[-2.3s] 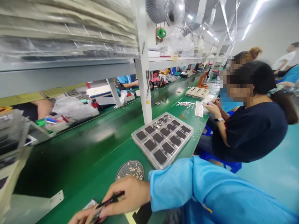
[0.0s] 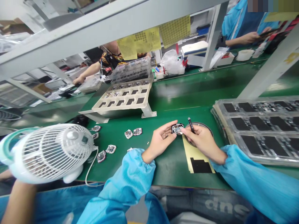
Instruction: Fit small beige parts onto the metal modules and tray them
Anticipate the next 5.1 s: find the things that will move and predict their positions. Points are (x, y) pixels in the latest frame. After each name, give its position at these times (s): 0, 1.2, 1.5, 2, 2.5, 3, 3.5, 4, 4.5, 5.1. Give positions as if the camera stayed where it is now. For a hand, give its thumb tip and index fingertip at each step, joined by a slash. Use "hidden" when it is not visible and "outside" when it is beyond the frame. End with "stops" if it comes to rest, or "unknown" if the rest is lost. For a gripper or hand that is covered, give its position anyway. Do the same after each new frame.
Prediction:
black tweezers: (192, 126) (192, 126) (192, 127) (189, 127) (189, 127) (190, 130) (186, 134) (193, 124) (197, 126) (200, 138)
black-rimmed module housing: (177, 129) (179, 130) (179, 131) (178, 131) (177, 131) (173, 133) (173, 134) (162, 124) (148, 124) (148, 124)
left hand: (178, 135)/(178, 121) (181, 136)/(179, 125) (181, 136)/(179, 126) (181, 134)/(179, 126) (181, 134)/(179, 130) (176, 133)/(179, 129) (176, 134)/(179, 130) (161, 123)/(164, 122) (149, 122)/(150, 118) (170, 136)/(173, 127)
right hand: (181, 130)/(184, 134) (181, 132)/(183, 128) (181, 133)/(185, 130) (178, 134)/(181, 132) (177, 134)/(181, 132) (181, 131)/(180, 128) (180, 134)/(178, 133) (192, 127)/(193, 127) (191, 126)/(191, 129) (191, 143)/(192, 142)

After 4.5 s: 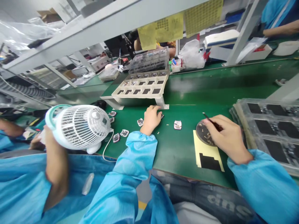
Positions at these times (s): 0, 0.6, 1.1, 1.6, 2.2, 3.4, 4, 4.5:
black tweezers: (213, 122) (214, 133) (223, 144) (229, 147) (227, 152) (222, 151) outside hidden
pink-rimmed module housing: (178, 125) (178, 125) (190, 143) (196, 145) (196, 145) (195, 139) (195, 134) (192, 132)
left hand: (161, 113)/(163, 110) (181, 129)/(185, 121) (202, 141)/(196, 141) (199, 144)/(200, 142) (198, 144)/(199, 142) (197, 133)/(197, 132) (200, 134)/(193, 126) (195, 128)/(190, 126)
right hand: (206, 121)/(205, 125) (204, 137)/(205, 137) (213, 146)/(211, 146) (216, 148)/(217, 145) (211, 151)/(210, 148) (212, 152)/(210, 151) outside outside

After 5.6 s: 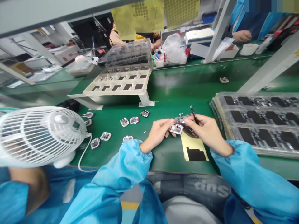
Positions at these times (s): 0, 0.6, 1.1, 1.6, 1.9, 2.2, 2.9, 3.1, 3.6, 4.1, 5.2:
black tweezers: (194, 116) (190, 117) (190, 117) (191, 117) (191, 118) (195, 119) (188, 122) (189, 121) (190, 120) (190, 124) (195, 120)
pink-rimmed module housing: (176, 129) (177, 122) (177, 122) (177, 122) (177, 122) (178, 123) (179, 125) (179, 125) (177, 124) (176, 125) (173, 122)
small circuit board: (181, 119) (178, 122) (178, 123) (178, 122) (178, 123) (178, 123) (178, 125) (178, 125) hidden hidden hidden
left hand: (176, 120)/(179, 125) (174, 120)/(177, 115) (173, 120)/(177, 116) (181, 128)/(178, 115) (179, 127)/(179, 117) (181, 128)/(179, 117) (182, 127)/(181, 124) (181, 127)/(178, 124) (179, 126)/(178, 123) (176, 126)/(179, 123) (172, 120)/(173, 119)
right hand: (183, 121)/(184, 123) (182, 121)/(183, 129) (182, 121)/(184, 129) (182, 121)/(185, 128) (182, 120)/(184, 129) (181, 123)/(184, 122) (178, 126)/(180, 127) (178, 127)/(179, 127) (180, 124)/(181, 121) (182, 126)/(182, 125) (190, 120)/(190, 120)

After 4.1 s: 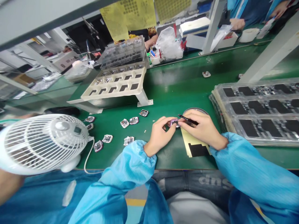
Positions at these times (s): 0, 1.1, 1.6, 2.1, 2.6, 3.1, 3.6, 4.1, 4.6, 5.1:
black tweezers: (188, 120) (194, 115) (191, 119) (191, 117) (192, 119) (191, 118) (190, 120) (189, 122) (190, 120) (193, 120)
pink-rimmed module housing: (174, 123) (171, 119) (167, 112) (166, 112) (167, 112) (171, 112) (154, 114) (132, 122) (128, 117) (128, 117)
white-rimmed module housing: hidden (201, 72) (201, 72) (201, 72) (201, 72) (201, 72) (201, 72) (201, 72) (201, 72) (190, 74)
left hand: (175, 124)/(178, 120) (171, 118)/(172, 116) (173, 117)/(166, 105) (171, 118)/(167, 107) (171, 118)/(168, 108) (174, 116)/(171, 104) (156, 115)/(156, 110) (134, 124)/(135, 118) (171, 110)/(173, 105) (195, 80)/(188, 75)
right hand: (181, 122)/(180, 121) (189, 116)/(189, 116) (185, 121)/(185, 120) (185, 121)/(186, 119) (185, 120)/(185, 119) (185, 120)/(185, 119) (184, 122)/(185, 120) (183, 125)/(184, 123) (187, 119)/(184, 120) (189, 119)/(183, 120)

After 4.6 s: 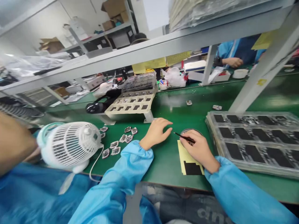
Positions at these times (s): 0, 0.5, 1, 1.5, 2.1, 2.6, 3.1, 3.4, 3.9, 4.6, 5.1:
black tweezers: (185, 138) (186, 138) (194, 146) (194, 152) (205, 150) (201, 153) (200, 152) (202, 154) (200, 156) (208, 153) (233, 154)
white-rimmed module housing: (189, 103) (188, 102) (176, 130) (178, 150) (180, 153) (180, 152) (180, 152) (180, 151) (179, 151) (182, 147) (182, 145)
left hand: (170, 128)/(172, 124) (194, 105)/(188, 100) (184, 135)/(178, 126) (184, 150)/(185, 148) (182, 153)/(187, 150) (182, 153)/(188, 149) (182, 152)/(188, 149) (183, 150)/(187, 146) (181, 147)/(186, 144) (182, 145)/(182, 142) (183, 146)/(178, 141)
right hand: (182, 137)/(180, 137) (182, 137)/(178, 137) (188, 147)/(189, 148) (191, 152)/(191, 152) (195, 152)/(196, 151) (192, 154)/(190, 152) (191, 154)/(189, 151) (193, 156)/(190, 153) (191, 158)/(188, 154) (197, 150)/(198, 149) (234, 149)/(220, 149)

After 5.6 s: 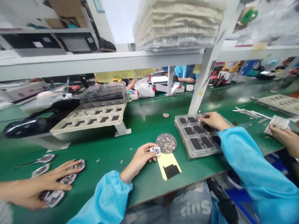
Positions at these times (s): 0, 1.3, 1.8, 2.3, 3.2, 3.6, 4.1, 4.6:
black tweezers: (204, 115) (163, 136) (159, 140) (160, 138) (160, 139) (159, 140) (159, 141) (158, 145)
white-rimmed module housing: (155, 151) (148, 148) (149, 144) (151, 142) (151, 144) (151, 144) (150, 144) (149, 145)
small circuit board: (199, 119) (153, 138) (151, 144) (152, 142) (151, 144) (151, 144) hidden hidden
left hand: (160, 152)/(158, 147) (145, 139)/(150, 142) (146, 141)/(149, 139) (153, 145)/(151, 137) (153, 145)/(152, 139) (154, 144)/(154, 143) (151, 144)/(152, 142) (150, 146)/(153, 143)
right hand: (200, 119)/(202, 120) (154, 140)/(157, 144) (152, 144)/(156, 150) (154, 141)/(162, 148) (152, 145)/(155, 143) (152, 145)/(156, 147) (152, 145)/(153, 142) (154, 145)/(152, 145)

